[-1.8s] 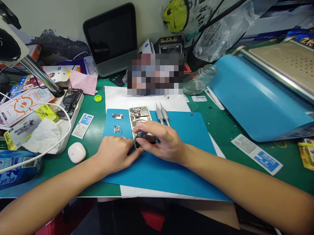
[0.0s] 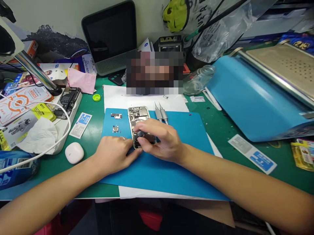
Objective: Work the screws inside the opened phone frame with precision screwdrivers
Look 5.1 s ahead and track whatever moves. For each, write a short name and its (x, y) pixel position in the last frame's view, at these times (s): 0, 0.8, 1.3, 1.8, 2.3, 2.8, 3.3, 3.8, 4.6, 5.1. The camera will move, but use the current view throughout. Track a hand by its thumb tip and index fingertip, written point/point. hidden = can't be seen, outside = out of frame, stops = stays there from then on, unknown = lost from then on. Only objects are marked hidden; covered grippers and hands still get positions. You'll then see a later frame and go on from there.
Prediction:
dark gray precision screwdriver: (140, 134) (141, 134) (141, 135) (141, 134) (143, 133) (148, 128) (154, 128) (165, 125) (165, 124) (165, 122)
left hand: (139, 148)/(126, 151) (139, 148)/(127, 151) (139, 148)/(127, 151) (139, 148)/(126, 151) (139, 148)/(126, 151) (139, 146)/(130, 142) (136, 142)/(132, 144) (137, 143)/(133, 144) (138, 144)/(135, 143) (136, 142)/(136, 141)
right hand: (138, 139)/(136, 128) (135, 141)/(134, 129) (138, 139)/(135, 130) (136, 139)/(136, 128) (137, 138)/(139, 125) (141, 136)/(148, 117) (145, 135)/(156, 117) (152, 131)/(176, 114) (151, 130)/(170, 114) (150, 128)/(167, 110)

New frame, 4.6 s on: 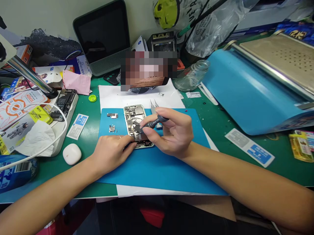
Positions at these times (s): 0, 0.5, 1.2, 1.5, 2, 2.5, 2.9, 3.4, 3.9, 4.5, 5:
dark gray precision screwdriver: (153, 123) (154, 121) (157, 122) (175, 112) (174, 107) (168, 114) (161, 114) (158, 112) stops
silver precision screwdriver: (157, 105) (157, 105) (157, 105) (157, 105) (157, 105) (157, 105) (157, 105) (157, 112) (162, 114) (172, 117) (156, 110)
left hand: (134, 143)/(132, 142) (132, 141)/(132, 141) (135, 146)/(123, 151) (143, 157)/(124, 158) (157, 196)/(173, 174) (154, 188)/(172, 172) stops
right hand: (144, 129)/(158, 113) (144, 127)/(156, 109) (146, 127)/(164, 104) (173, 115)/(162, 114) (174, 111)/(164, 109) (171, 115)/(162, 117) (170, 117)/(160, 118) (160, 127)/(157, 125) (164, 125)/(157, 122) (174, 128)/(166, 118) (163, 123)/(157, 119)

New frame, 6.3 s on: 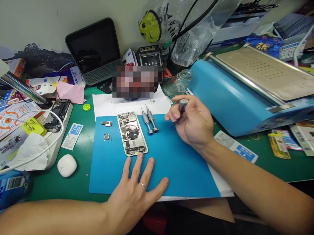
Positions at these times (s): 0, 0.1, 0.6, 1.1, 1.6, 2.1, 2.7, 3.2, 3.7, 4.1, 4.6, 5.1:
silver precision screwdriver: (180, 110) (180, 110) (181, 112) (171, 117) (172, 114) (126, 155) (143, 139) (141, 136) (138, 138) (137, 139) stops
right hand: (191, 98)/(175, 100) (187, 100)/(172, 98) (181, 110)/(178, 102) (164, 121)/(165, 102) (164, 122)/(171, 98) (138, 157)/(142, 148) (145, 146)/(156, 129) (143, 144)/(154, 127) (142, 144)/(145, 130) (141, 143)/(144, 131) (142, 144)/(143, 132) (143, 145)/(146, 132)

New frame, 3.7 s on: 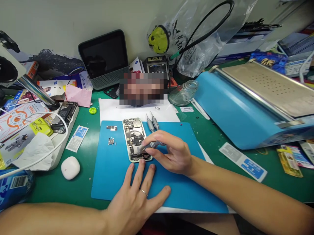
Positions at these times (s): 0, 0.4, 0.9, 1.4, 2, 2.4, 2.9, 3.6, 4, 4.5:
silver precision screwdriver: (151, 145) (150, 145) (150, 146) (151, 145) (141, 156) (138, 156) (137, 157) (137, 158) (137, 157) (137, 155)
right hand: (149, 150)/(155, 136) (148, 149)/(154, 138) (149, 150)/(153, 138) (150, 151)/(157, 138) (142, 161)/(140, 152) (140, 161)/(139, 152) (138, 160)/(133, 152) (138, 161)/(133, 152) (136, 161)/(132, 151) (139, 157)/(132, 148)

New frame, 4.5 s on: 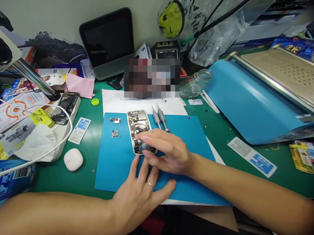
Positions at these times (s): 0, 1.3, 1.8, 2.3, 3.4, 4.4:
silver precision screwdriver: (144, 147) (144, 147) (144, 146) (144, 145) (151, 138) (170, 119)
left hand: (161, 191)/(173, 176) (159, 190)/(174, 175) (159, 192)/(174, 176) (160, 191)/(174, 176) (159, 192)/(173, 177) (151, 139)/(143, 130)
right hand: (144, 150)/(140, 140) (141, 152)/(140, 139) (141, 151)/(140, 137) (141, 150)/(140, 136) (146, 145)/(151, 126) (161, 126)/(176, 100)

